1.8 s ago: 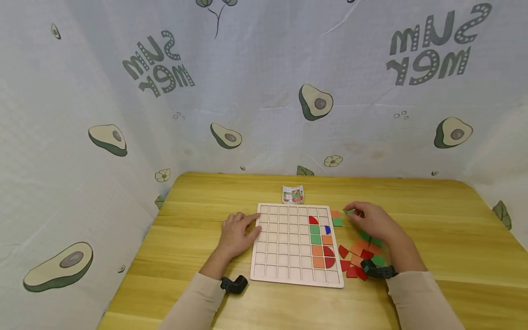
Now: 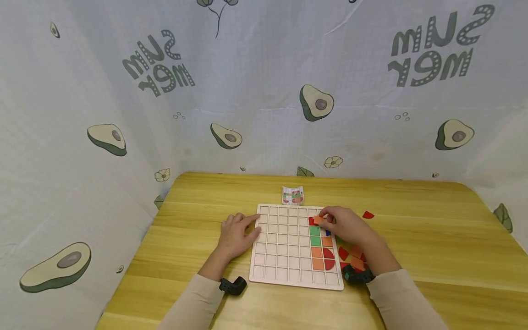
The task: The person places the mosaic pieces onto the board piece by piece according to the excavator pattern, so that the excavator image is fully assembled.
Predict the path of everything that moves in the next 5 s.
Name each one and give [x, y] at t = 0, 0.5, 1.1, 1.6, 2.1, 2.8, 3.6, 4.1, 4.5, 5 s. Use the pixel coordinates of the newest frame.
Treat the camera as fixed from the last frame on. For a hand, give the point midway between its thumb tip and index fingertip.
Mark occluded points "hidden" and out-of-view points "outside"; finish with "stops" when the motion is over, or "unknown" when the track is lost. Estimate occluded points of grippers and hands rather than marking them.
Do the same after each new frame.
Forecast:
orange square tile: [318, 220] [304, 220] stops
red quarter-circle tile: [368, 215] [368, 215] [368, 215] [366, 216] [365, 216] [362, 220] [356, 222] [350, 218] [327, 222] [307, 230]
right hand: [329, 223] [315, 222] [318, 220] [349, 212] [377, 212] [378, 222] [369, 224] [362, 222] [339, 227] [319, 234]

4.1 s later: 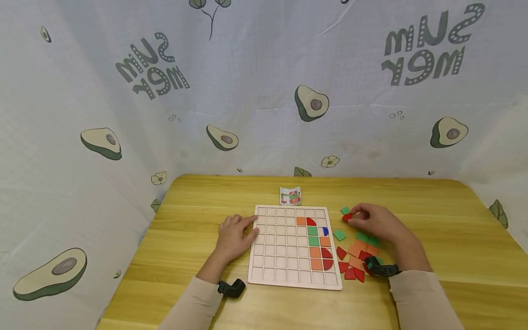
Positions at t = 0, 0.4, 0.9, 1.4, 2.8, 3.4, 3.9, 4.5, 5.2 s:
red quarter-circle tile: [347, 217] [325, 222] [305, 230] stops
orange square tile: [360, 245] hidden hidden hidden hidden hidden hidden [358, 242] [339, 237]
right hand: [359, 221] [336, 226] [317, 233] [312, 233] [333, 233] [337, 232] [365, 245] [369, 247] [351, 242]

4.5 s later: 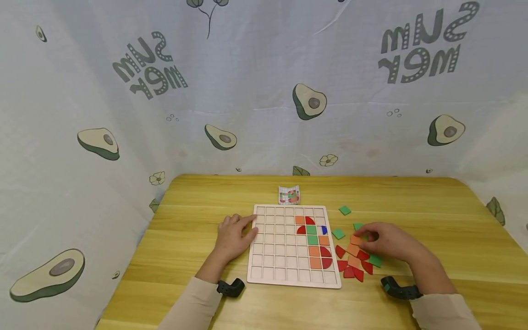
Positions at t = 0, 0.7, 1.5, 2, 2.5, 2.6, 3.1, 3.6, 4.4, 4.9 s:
orange square tile: [356, 240] [338, 235] [303, 237] [303, 236] [308, 237] [315, 233] [345, 227] stops
green square tile: [338, 234] [338, 234] [338, 234] [338, 234] [338, 234] [338, 234] [338, 234] [334, 228] [301, 238] [302, 237]
right hand: [368, 245] [350, 240] [315, 239] [315, 240] [321, 241] [329, 237] [354, 233] [345, 235] [313, 241] [316, 238]

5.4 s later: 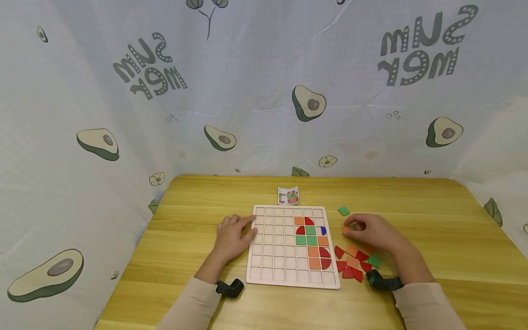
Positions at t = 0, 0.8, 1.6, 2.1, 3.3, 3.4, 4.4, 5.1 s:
orange square tile: [347, 230] [331, 234] [302, 250] stops
orange square tile: [351, 250] [351, 250] hidden hidden [347, 242] [346, 241] [308, 261] [303, 262]
right hand: [354, 233] [342, 240] [315, 256] [318, 251] [357, 248] [355, 245] [318, 267] [312, 267]

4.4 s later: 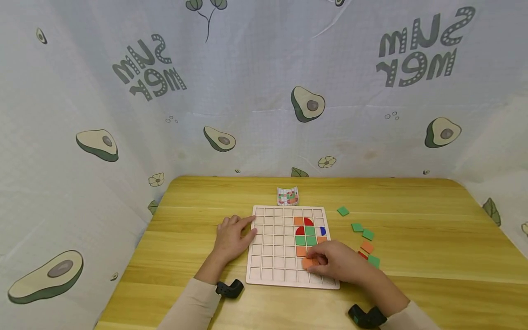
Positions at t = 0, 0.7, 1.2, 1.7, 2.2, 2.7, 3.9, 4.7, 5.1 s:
red quarter-circle tile: [338, 250] [338, 250] [338, 250] [338, 250] [336, 244] [336, 246] [309, 226] [289, 221] [289, 221]
right hand: [317, 268] [312, 268] [335, 250] [351, 255] [348, 252] [347, 250] [319, 230] [299, 224] [309, 217]

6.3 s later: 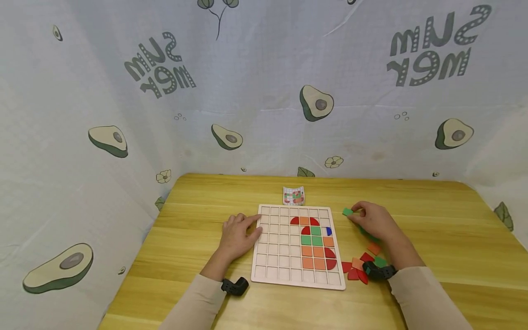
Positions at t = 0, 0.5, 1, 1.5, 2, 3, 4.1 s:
green square tile: [347, 213] [320, 216] [296, 228] stops
orange square tile: [374, 248] [374, 248] [374, 248] [374, 248] [374, 249] [373, 249] [364, 243]
right hand: [361, 216] [332, 220] [309, 232] [305, 232] [324, 225] [381, 246] [380, 238]

